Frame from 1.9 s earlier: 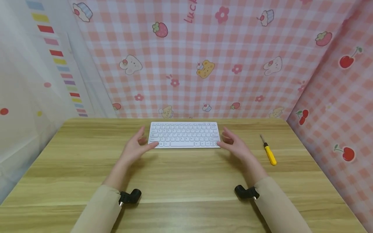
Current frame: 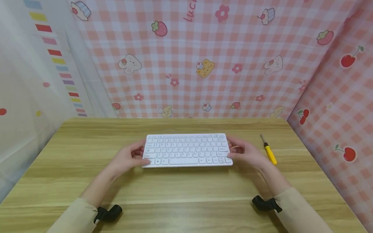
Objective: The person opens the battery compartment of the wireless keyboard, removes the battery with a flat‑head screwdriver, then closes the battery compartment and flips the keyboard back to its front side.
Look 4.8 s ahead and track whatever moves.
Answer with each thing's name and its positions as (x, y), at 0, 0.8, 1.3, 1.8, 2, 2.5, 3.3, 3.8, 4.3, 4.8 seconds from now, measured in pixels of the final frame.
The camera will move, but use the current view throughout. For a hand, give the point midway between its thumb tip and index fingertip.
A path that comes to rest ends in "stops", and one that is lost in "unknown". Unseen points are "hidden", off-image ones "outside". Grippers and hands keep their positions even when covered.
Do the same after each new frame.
white wireless keyboard: (187, 150) (186, 169) (186, 169) (187, 169) (187, 170) (186, 170) (186, 170) (186, 170) (186, 169) (187, 166)
left hand: (150, 149) (147, 164) (147, 165) (147, 165) (147, 166) (154, 157) (204, 160) (225, 167) (227, 170) (230, 165)
right hand: (224, 144) (224, 160) (224, 160) (224, 161) (224, 160) (224, 160) (225, 161) (233, 160) (242, 154) (245, 149)

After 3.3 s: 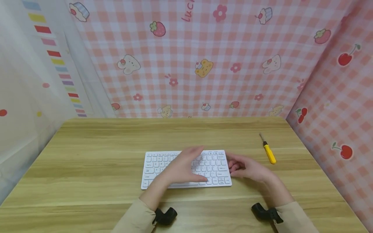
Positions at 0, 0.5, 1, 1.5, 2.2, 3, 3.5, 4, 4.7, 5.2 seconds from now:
white wireless keyboard: (186, 170) (186, 170) (186, 169) (186, 166) (192, 155) (193, 141) (193, 140) (194, 139) (193, 147) (190, 156)
left hand: (204, 160) (225, 166) (227, 169) (229, 165) (226, 133) (200, 111) (184, 111) (174, 114) (160, 135) (153, 150)
right hand: (225, 161) (233, 159) (242, 153) (244, 148) (230, 146) (212, 149) (212, 150) (213, 152) (223, 149) (225, 149)

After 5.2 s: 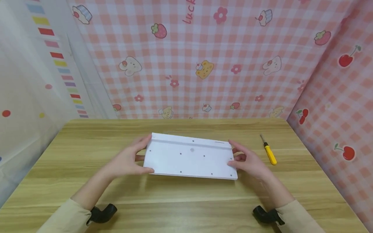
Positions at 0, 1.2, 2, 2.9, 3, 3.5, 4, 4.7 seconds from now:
white wireless keyboard: (191, 157) (188, 169) stops
small white battery cover: (221, 144) (214, 153) stops
left hand: (154, 150) (150, 166) (151, 166) (150, 168) (150, 168) (151, 168) (155, 154) (176, 150)
right hand: (226, 150) (221, 157) (221, 158) (220, 158) (220, 158) (220, 159) (221, 158) (213, 153)

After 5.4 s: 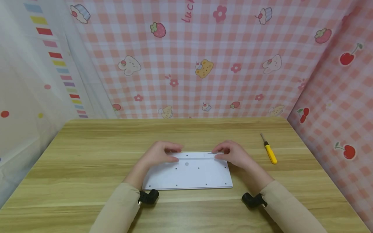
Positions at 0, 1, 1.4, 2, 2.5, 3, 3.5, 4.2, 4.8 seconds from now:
small white battery cover: (212, 154) (212, 154) (212, 154) (213, 154) (230, 147) (240, 149) stops
right hand: (212, 153) (210, 153) (210, 152) (211, 152) (227, 145) (237, 146) (236, 146) (238, 144) (246, 138)

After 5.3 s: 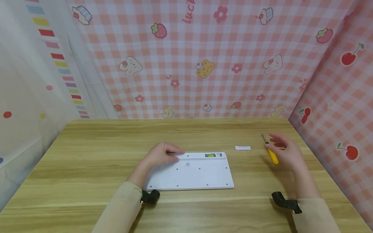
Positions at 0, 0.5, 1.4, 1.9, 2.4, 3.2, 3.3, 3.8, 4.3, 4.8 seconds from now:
yellow-handled flat-head screwdriver: (270, 151) (270, 151) (270, 149) (270, 148) (260, 143) (244, 146) (242, 146) (237, 143) (232, 143) (227, 142)
right hand: (263, 138) (266, 146) (266, 149) (267, 148) (258, 144) (243, 144) (242, 143) (237, 136) (231, 136) (225, 138)

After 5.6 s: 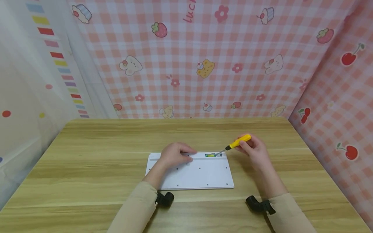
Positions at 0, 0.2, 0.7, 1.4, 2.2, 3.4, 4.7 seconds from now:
yellow-handled flat-head screwdriver: (235, 144) (235, 144) (236, 143) (236, 144) (239, 141) (282, 140) (274, 149)
right hand: (235, 138) (235, 138) (237, 138) (237, 138) (241, 136) (281, 139) (269, 147)

